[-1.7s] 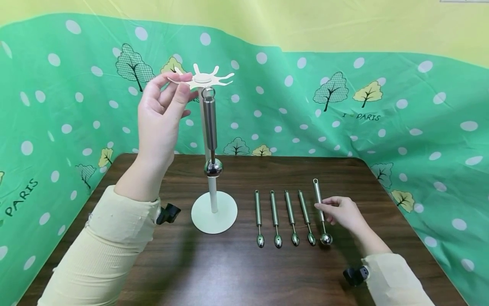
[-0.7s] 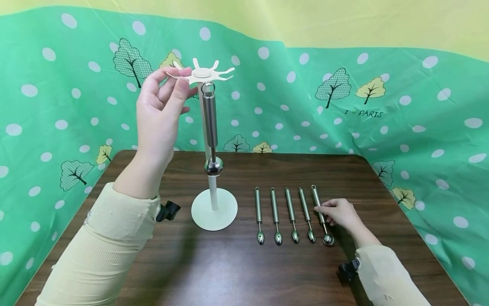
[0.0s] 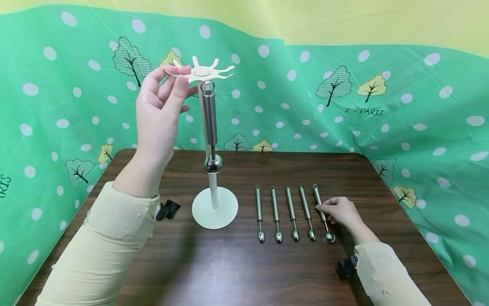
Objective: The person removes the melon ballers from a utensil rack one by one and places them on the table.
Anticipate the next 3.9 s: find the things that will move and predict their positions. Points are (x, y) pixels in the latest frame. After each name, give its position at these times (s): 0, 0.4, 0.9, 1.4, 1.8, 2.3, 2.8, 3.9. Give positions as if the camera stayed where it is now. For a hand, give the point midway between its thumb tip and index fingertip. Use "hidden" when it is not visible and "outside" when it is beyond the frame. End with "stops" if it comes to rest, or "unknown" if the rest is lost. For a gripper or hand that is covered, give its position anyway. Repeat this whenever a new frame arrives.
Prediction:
right hand: (328, 209) (328, 210) (328, 209) (331, 205) (328, 191) (309, 178) (291, 171) (245, 146)

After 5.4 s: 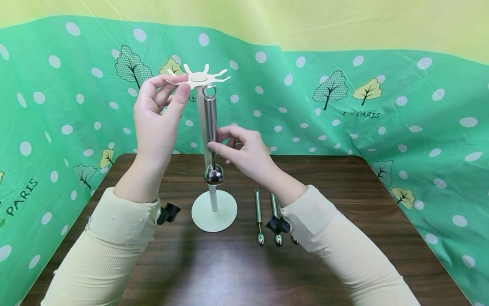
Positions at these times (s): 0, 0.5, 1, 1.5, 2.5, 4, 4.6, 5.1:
large steel melon baller: (212, 136) (220, 134) (241, 134) (267, 148) (298, 174) (343, 207) (340, 211) (341, 213)
right hand: (217, 142) (224, 141) (246, 141) (273, 152) (306, 173) (351, 201) (347, 205) (347, 208)

